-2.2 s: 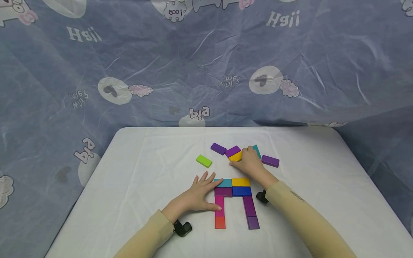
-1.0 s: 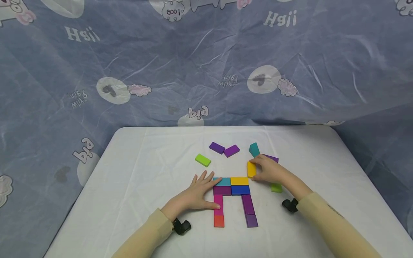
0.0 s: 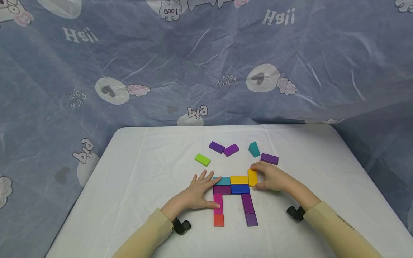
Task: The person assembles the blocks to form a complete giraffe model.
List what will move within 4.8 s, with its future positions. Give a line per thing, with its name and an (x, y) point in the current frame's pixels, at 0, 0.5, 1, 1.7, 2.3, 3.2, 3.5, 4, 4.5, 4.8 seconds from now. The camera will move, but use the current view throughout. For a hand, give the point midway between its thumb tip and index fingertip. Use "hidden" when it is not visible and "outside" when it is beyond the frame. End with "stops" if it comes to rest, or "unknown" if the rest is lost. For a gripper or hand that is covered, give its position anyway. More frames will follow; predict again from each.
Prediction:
purple rectangular block: (270, 159) (270, 159) (270, 159) (269, 158) (264, 162) (253, 162) (253, 158) (252, 159) stops
right hand: (256, 179) (256, 179) (256, 179) (272, 159) (271, 163) (258, 160) (258, 157) (257, 158) stops

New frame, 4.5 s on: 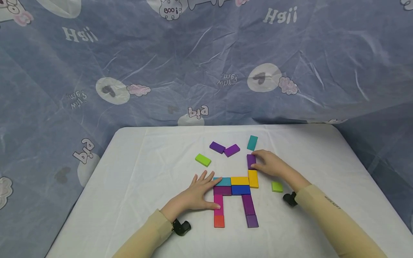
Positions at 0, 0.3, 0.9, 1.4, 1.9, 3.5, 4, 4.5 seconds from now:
bright violet rectangular block: (232, 150) (232, 150) (232, 150) (232, 150) (232, 150) (250, 142) (250, 146) (250, 149)

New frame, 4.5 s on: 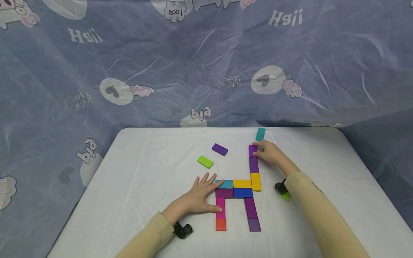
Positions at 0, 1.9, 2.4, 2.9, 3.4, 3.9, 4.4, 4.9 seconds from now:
right hand: (258, 149) (259, 158) (259, 165) (259, 166) (259, 155) (254, 157) (254, 157) (253, 151)

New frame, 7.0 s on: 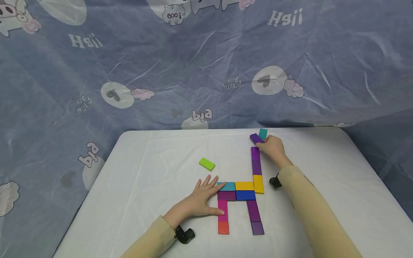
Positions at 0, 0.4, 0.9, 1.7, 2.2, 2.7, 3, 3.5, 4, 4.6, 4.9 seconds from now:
small lime green square block: (299, 207) (299, 207) (299, 207) (299, 207) (299, 207) (299, 207) (299, 207) (299, 207) (299, 207) (300, 203) (291, 182)
right hand: (267, 145) (266, 146) (264, 147) (259, 138) (259, 139) (259, 138) (262, 139) (277, 163) (298, 201) (301, 204) (293, 183)

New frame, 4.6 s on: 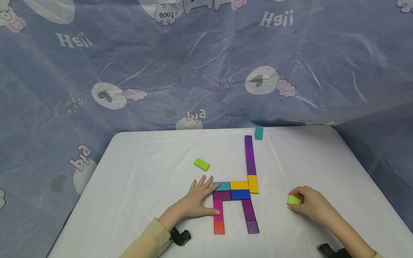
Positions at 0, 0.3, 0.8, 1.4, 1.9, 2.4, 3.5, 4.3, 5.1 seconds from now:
small lime green square block: (294, 200) (285, 179) (263, 142) (255, 131) (250, 131) stops
right hand: (294, 201) (287, 181) (266, 142) (259, 130) (256, 129) (255, 130) (254, 132) (256, 133) (264, 125)

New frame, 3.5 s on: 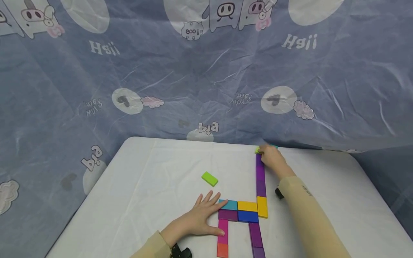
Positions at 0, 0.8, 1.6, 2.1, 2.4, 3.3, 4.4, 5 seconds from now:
right hand: (266, 151) (268, 152) (278, 145) (277, 147) (280, 149) (283, 153) (276, 151) (282, 163)

